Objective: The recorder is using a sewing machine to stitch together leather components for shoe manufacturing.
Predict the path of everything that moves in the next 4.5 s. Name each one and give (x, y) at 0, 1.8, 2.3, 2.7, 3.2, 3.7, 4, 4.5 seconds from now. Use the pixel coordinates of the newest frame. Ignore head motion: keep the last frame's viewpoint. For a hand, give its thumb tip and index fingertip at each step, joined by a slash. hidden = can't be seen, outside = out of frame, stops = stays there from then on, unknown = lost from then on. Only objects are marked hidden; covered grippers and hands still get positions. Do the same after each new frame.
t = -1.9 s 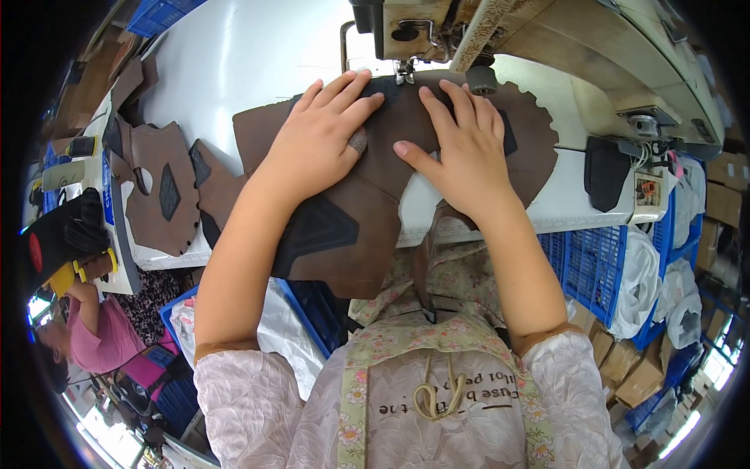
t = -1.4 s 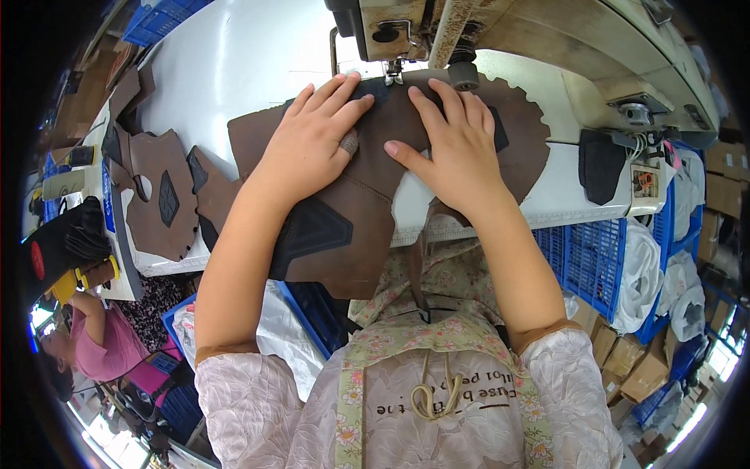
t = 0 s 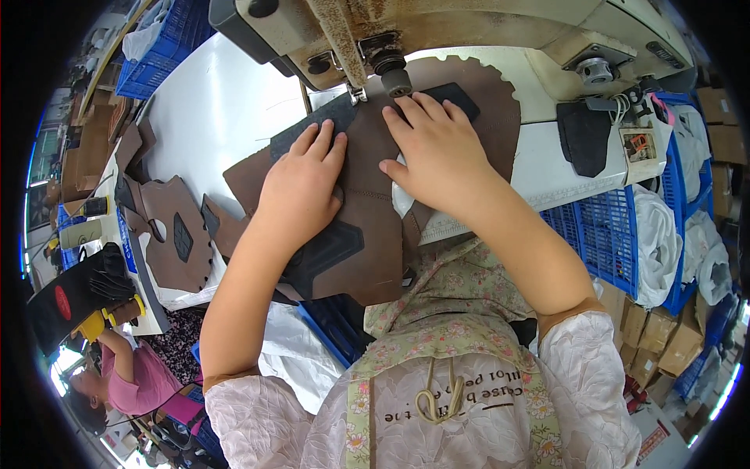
brown leather shoe upper with black panels: (366, 158) (393, 139) (388, 132) (382, 128) (375, 125) (369, 117) (365, 112) (358, 109)
left hand: (321, 191)/(342, 137) (359, 162)/(363, 127) (357, 159)/(372, 131) (347, 155)/(368, 131) (344, 153)/(358, 137) (335, 142)/(352, 123) (330, 143)/(346, 113) (321, 137)/(339, 104)
right hand: (390, 162)/(393, 110) (407, 124)/(396, 94) (411, 178)/(400, 137) (401, 171)/(396, 133) (394, 169)/(391, 134) (381, 160)/(382, 125) (374, 153)/(377, 118) (365, 142)/(372, 108)

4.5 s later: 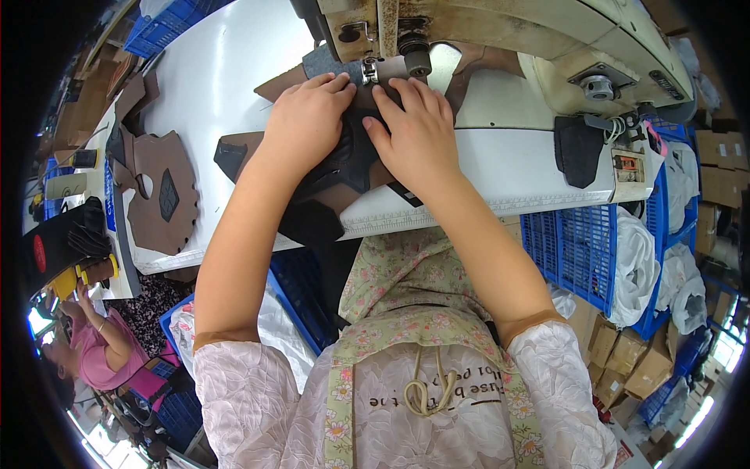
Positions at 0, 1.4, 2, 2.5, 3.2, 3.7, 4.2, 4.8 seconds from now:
brown leather shoe upper with black panels: (368, 91) (375, 93) (377, 83) (373, 85) (372, 79) (367, 75) stops
left hand: (327, 113)/(349, 84) (343, 115)/(349, 99) (346, 108)/(350, 82) (352, 108)/(353, 80) (351, 101)/(350, 74) (351, 88)/(350, 61) (352, 80)/(352, 61) (351, 97)/(338, 72)
right hand: (369, 123)/(381, 93) (368, 154)/(378, 134) (347, 155)/(349, 145) (356, 164)/(353, 149) (348, 153)/(351, 145) (348, 137)/(350, 126) (351, 128)/(351, 119) (390, 124)/(378, 116)

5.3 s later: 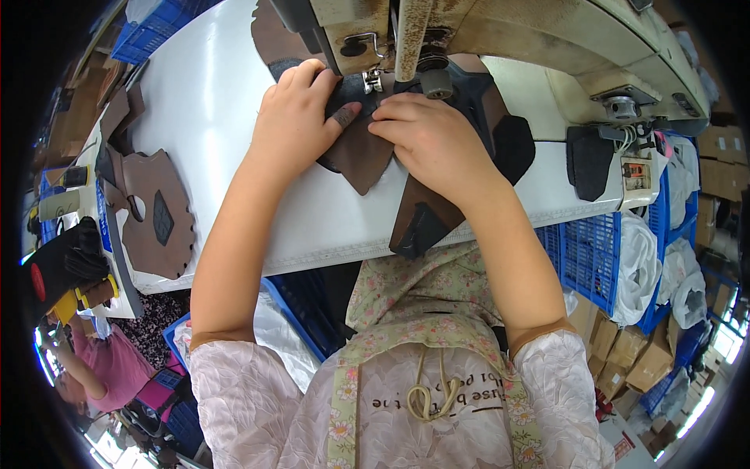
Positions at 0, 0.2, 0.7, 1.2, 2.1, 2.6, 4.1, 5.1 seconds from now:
brown leather shoe upper with black panels: (370, 80) (370, 80) (368, 81) (369, 82) (369, 81) (368, 77) (350, 86) (351, 80)
left hand: (351, 107)/(333, 79) (352, 109)/(332, 81) (349, 107)/(331, 80) (354, 106)/(336, 69) (353, 102)/(342, 66) (354, 91)/(344, 59) (333, 132)/(310, 95) (316, 124)/(362, 99)
right hand: (399, 140)/(379, 128) (399, 142)/(378, 131) (402, 140)/(380, 129) (359, 167)/(361, 156) (362, 170)/(360, 158) (360, 156)/(354, 142) (400, 149)/(379, 122) (413, 133)/(394, 122)

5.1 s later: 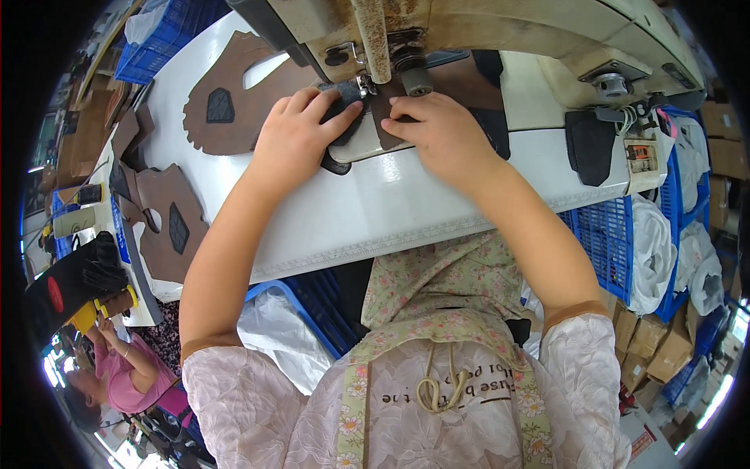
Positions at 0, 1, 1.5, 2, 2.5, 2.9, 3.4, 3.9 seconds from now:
brown leather shoe upper with black panels: (346, 87) (342, 89) (339, 87) (338, 82) (337, 82) (334, 81) (331, 84) (328, 83)
left hand: (317, 131)/(358, 103) (323, 135)/(347, 112) (334, 137)/(348, 112) (329, 136)/(351, 107) (324, 144)/(347, 115) (338, 138)/(358, 106) (340, 134)/(353, 119) (350, 126)/(352, 114)
right hand: (410, 132)/(390, 123) (415, 132)/(393, 123) (411, 135)/(394, 124) (407, 128)/(394, 117) (406, 121)/(393, 111) (406, 113)/(389, 107) (406, 110)/(390, 105) (405, 102)/(391, 98)

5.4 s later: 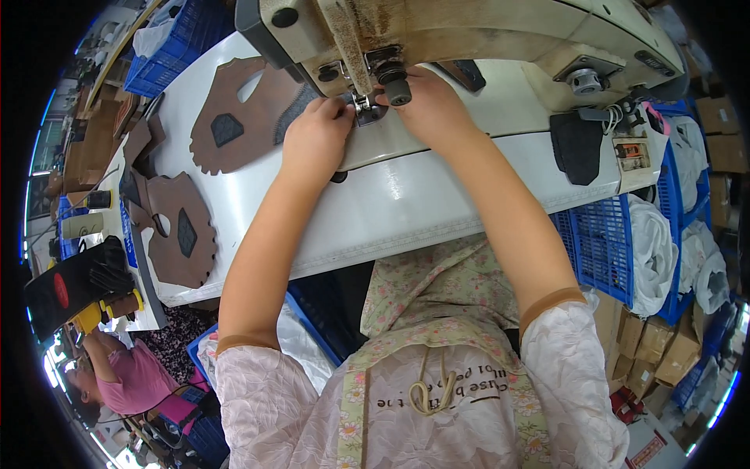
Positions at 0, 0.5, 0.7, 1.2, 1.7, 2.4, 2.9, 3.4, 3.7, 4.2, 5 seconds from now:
brown leather shoe upper with black panels: (305, 89) (296, 98) (293, 100) (290, 101) (289, 101) (288, 99) (288, 101) (286, 96) (286, 98) (281, 99) (279, 108)
left hand: (341, 119)/(350, 111) (334, 124)/(348, 111) (334, 123)/(347, 110) (340, 119)/(347, 109) (338, 120)/(347, 109) (326, 131)/(346, 110) (326, 124)/(341, 105) (326, 123)/(339, 104) (326, 123)/(339, 103) (321, 125)/(334, 104) (319, 119)/(315, 111)

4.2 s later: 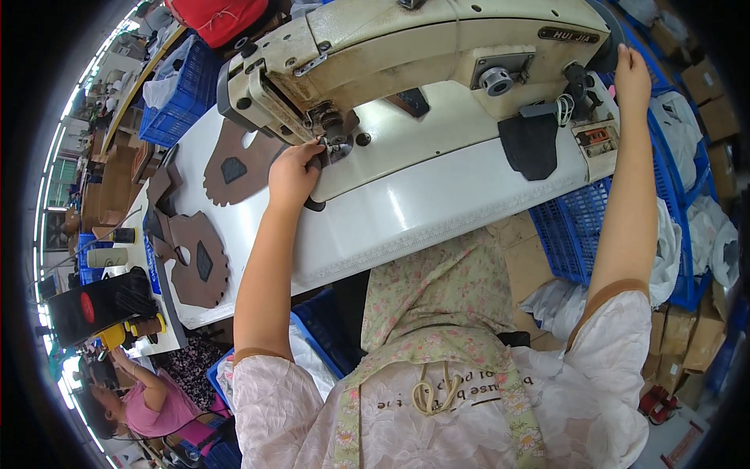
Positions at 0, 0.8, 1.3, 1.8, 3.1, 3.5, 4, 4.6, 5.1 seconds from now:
brown leather shoe upper with black panels: (275, 145) (275, 153) (282, 137) (278, 137) (245, 150) (244, 150) (244, 151) (234, 160) (229, 160)
orange thread snips: (596, 137) (590, 141) (600, 134) (280, 186) (307, 167) (301, 158) (302, 157) (457, 195) (599, 152)
left hand: (310, 164)/(319, 146) (308, 159)/(305, 153) (320, 158)/(323, 138) (347, 163)/(327, 141) (285, 157)/(278, 141) (283, 161)/(280, 143) (284, 160)/(279, 143) (266, 166)/(268, 154) (262, 167)/(261, 157)
right hand: (618, 42)/(624, 46) (595, 147)/(591, 138) (621, 118)/(603, 114) (290, 181)/(312, 109) (311, 145)/(301, 160) (306, 139)/(295, 150) (304, 139)/(295, 149) (455, 208)/(460, 188) (598, 153)/(599, 147)

